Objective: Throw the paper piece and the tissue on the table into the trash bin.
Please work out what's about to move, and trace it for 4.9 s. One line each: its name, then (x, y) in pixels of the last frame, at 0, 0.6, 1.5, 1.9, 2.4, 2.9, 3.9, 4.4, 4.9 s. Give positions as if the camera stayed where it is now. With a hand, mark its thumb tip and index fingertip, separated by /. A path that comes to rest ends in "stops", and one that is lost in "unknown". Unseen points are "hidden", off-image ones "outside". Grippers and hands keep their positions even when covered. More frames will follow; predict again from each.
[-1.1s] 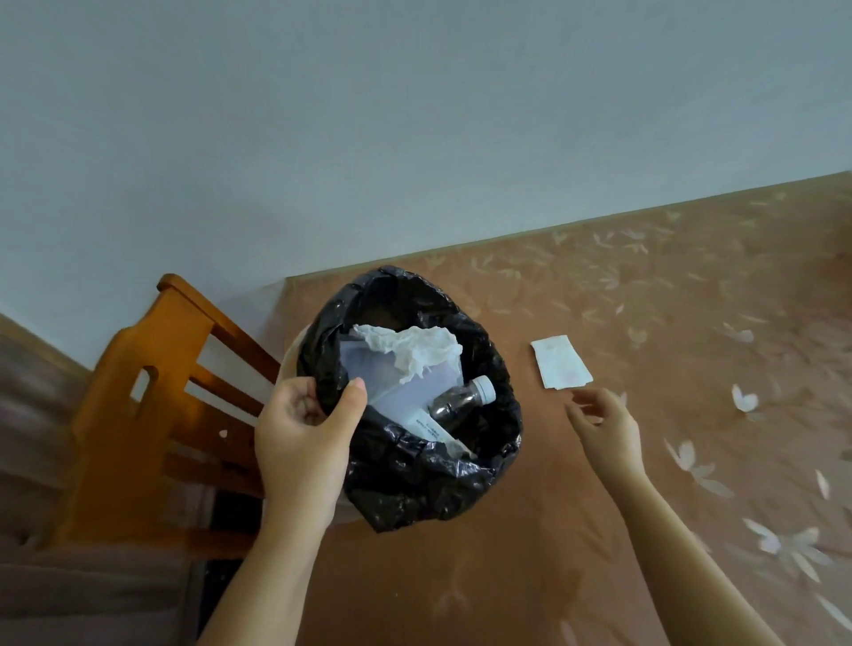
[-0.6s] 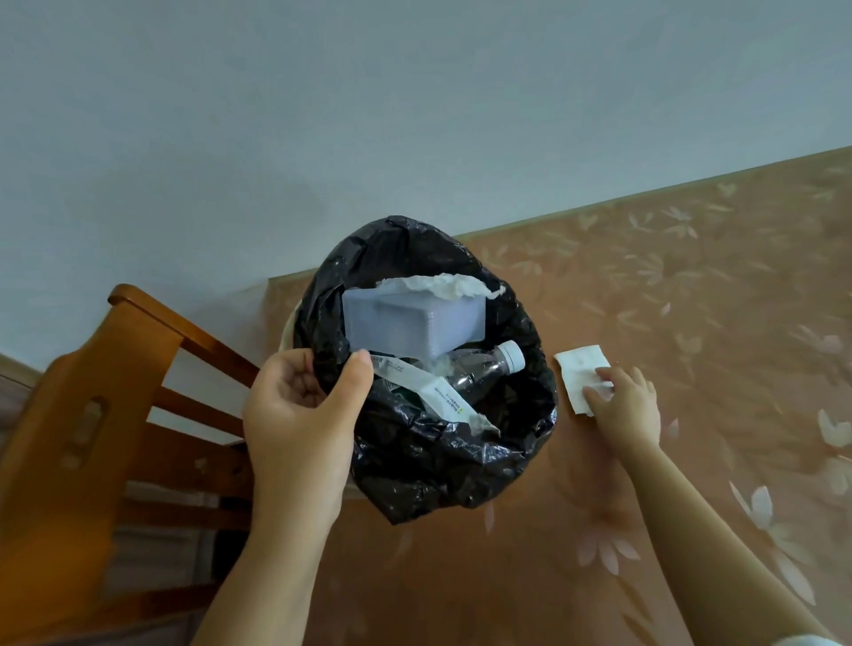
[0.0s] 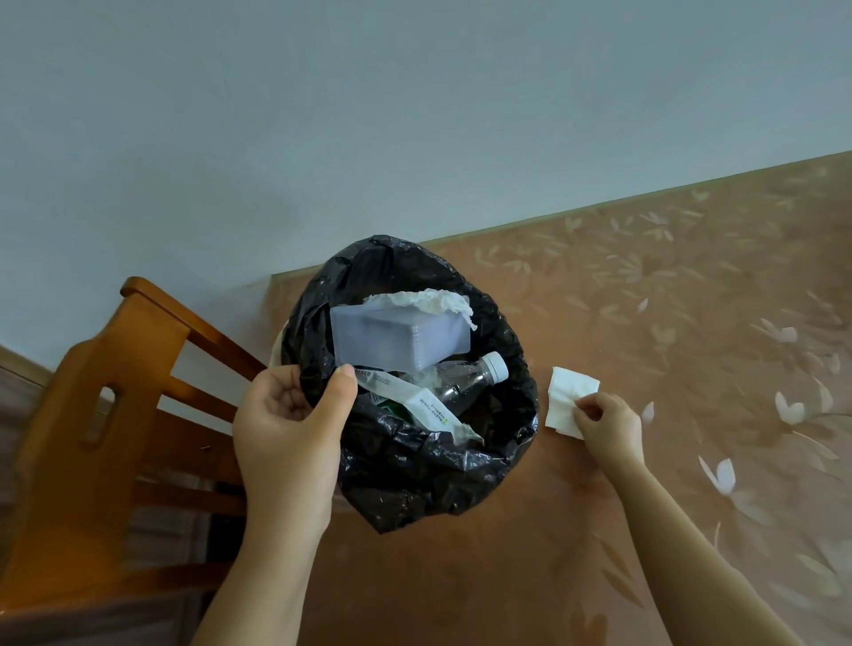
trash bin with black liner: (409, 382) (346, 623) outside outside outside hidden hidden hidden outside
folded white tissue: (571, 402) (611, 550) outside outside outside hidden hidden hidden outside
left hand: (341, 366)/(325, 382) (244, 598)/(236, 618) outside outside outside unknown
right hand: (582, 410)/(576, 407) (619, 550)/(624, 561) outside outside outside unknown

